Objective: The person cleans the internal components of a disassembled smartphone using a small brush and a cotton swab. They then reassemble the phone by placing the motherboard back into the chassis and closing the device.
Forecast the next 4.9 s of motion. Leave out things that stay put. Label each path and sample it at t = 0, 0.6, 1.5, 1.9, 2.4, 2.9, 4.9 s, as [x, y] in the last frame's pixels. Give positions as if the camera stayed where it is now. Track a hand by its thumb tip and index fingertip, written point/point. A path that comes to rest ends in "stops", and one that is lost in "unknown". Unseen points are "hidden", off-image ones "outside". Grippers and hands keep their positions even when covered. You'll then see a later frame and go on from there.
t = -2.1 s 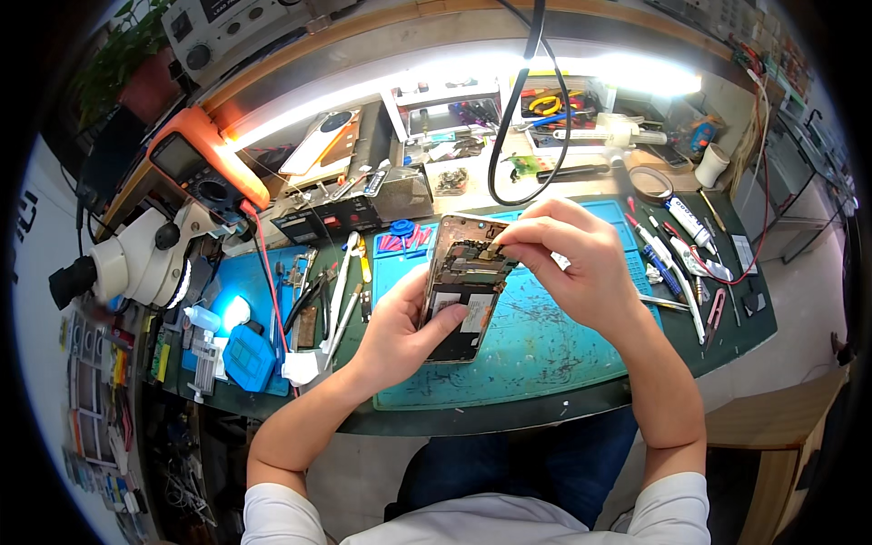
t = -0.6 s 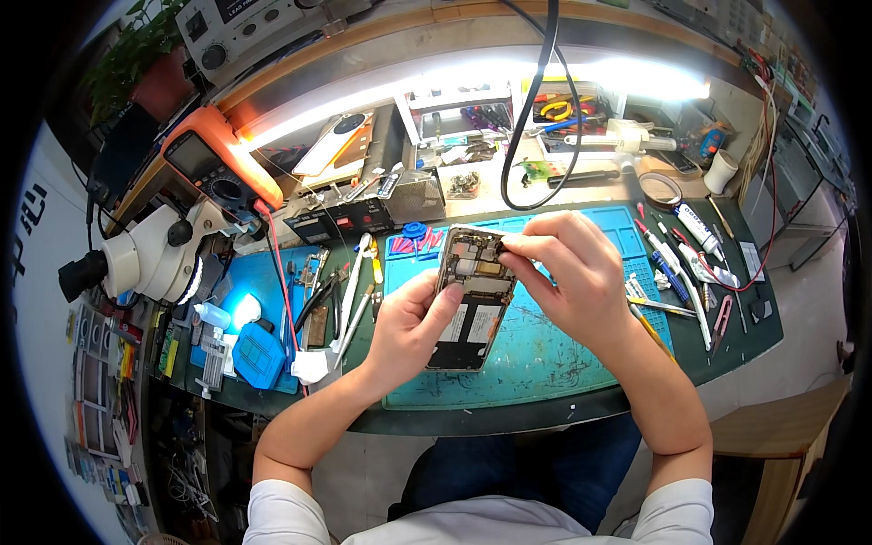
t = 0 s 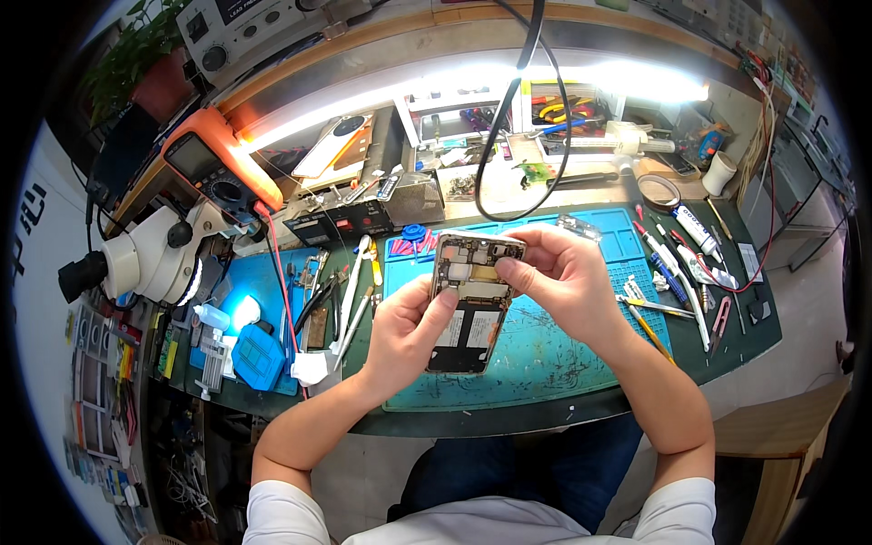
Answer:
Vivo smartphone with open back: [471, 304] [475, 329] [474, 326] [473, 326] [470, 327] [473, 324] [450, 295]
phone motherboard: [477, 268] [476, 289] [472, 285] [472, 285] [469, 285] [470, 283] [428, 266]
left hand: [450, 293]/[466, 282] [463, 307]/[470, 281] [473, 318]/[471, 276] [474, 316]/[471, 275] [472, 317]/[469, 274] [474, 316]/[469, 276] [450, 287]/[442, 261]
right hand: [500, 267]/[492, 240] [495, 285]/[483, 258] [491, 302]/[483, 259] [489, 303]/[481, 260] [487, 303]/[478, 260] [490, 299]/[477, 259] [470, 294]/[477, 257]

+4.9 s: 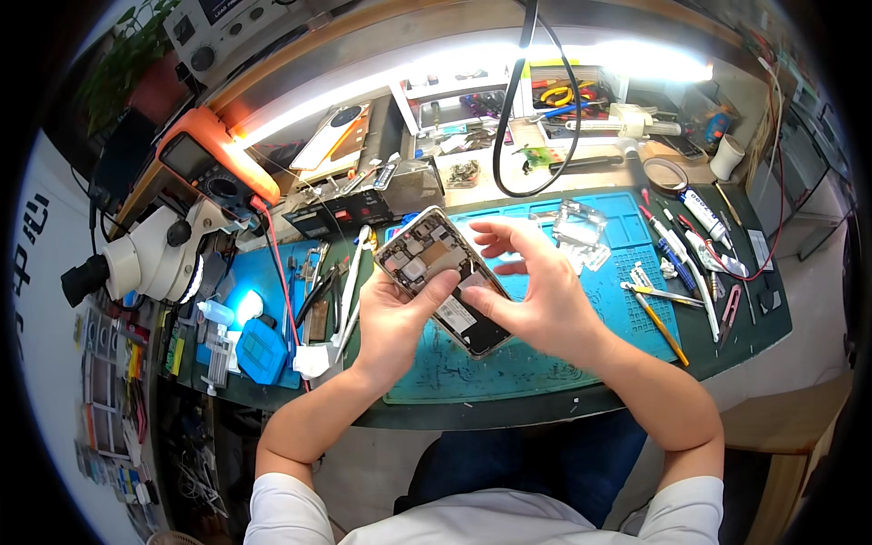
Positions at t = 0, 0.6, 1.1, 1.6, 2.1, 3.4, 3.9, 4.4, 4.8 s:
Vivo smartphone with open back: [448, 283] [451, 285] [450, 285] [456, 297] [459, 308] [457, 311] [460, 303] [461, 299] [493, 308]
phone motherboard: [425, 255] [426, 255] [423, 257] [422, 285] [422, 297] [417, 308] [421, 296] [423, 288] [452, 294]
left hand: [448, 276]/[440, 249] [452, 276]/[443, 251] [449, 280]/[444, 256] [445, 298]/[415, 217] [452, 304]/[432, 271] [451, 308]/[428, 288] [448, 297]/[436, 276] [445, 282]/[432, 253] [455, 328]/[464, 279]
right hand: [467, 283]/[474, 244] [475, 260]/[468, 247] [471, 274]/[463, 267] [472, 286]/[469, 270] [467, 298]/[465, 282] [471, 314]/[463, 294] [471, 299]/[462, 280] [478, 290]/[468, 265] [485, 286]/[471, 277]

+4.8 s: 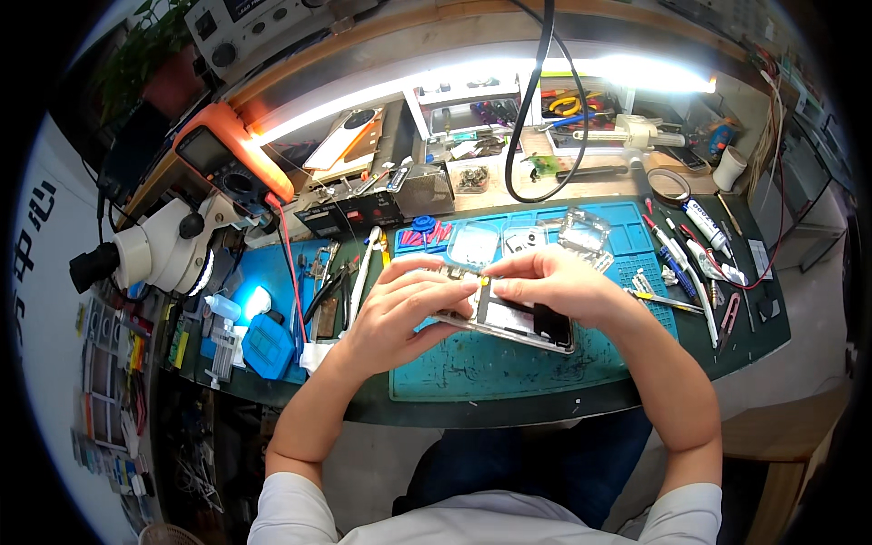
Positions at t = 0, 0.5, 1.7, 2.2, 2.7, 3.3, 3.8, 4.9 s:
Vivo smartphone with open back: [500, 311] [480, 320] [491, 317] [490, 318] [489, 318] [489, 318] [481, 321] [482, 320]
left hand: [463, 329]/[474, 281] [456, 327]/[434, 230] [470, 319]/[452, 226] stops
right hand: [493, 289]/[479, 280] [478, 313]/[457, 315] [488, 308]/[468, 293] stops

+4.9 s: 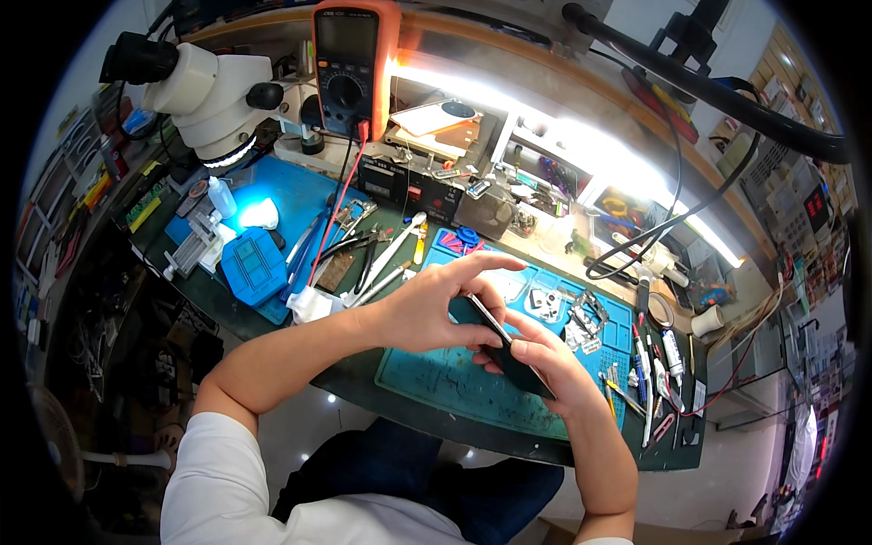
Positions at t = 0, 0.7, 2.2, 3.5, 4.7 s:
Vivo smartphone with open back: [503, 347] [511, 329] [513, 380] [506, 341] [506, 341]
left hand: [489, 344]/[526, 264] [487, 259]/[489, 217] [426, 231]/[433, 226] [477, 272]/[469, 258] [534, 535]/[558, 530]

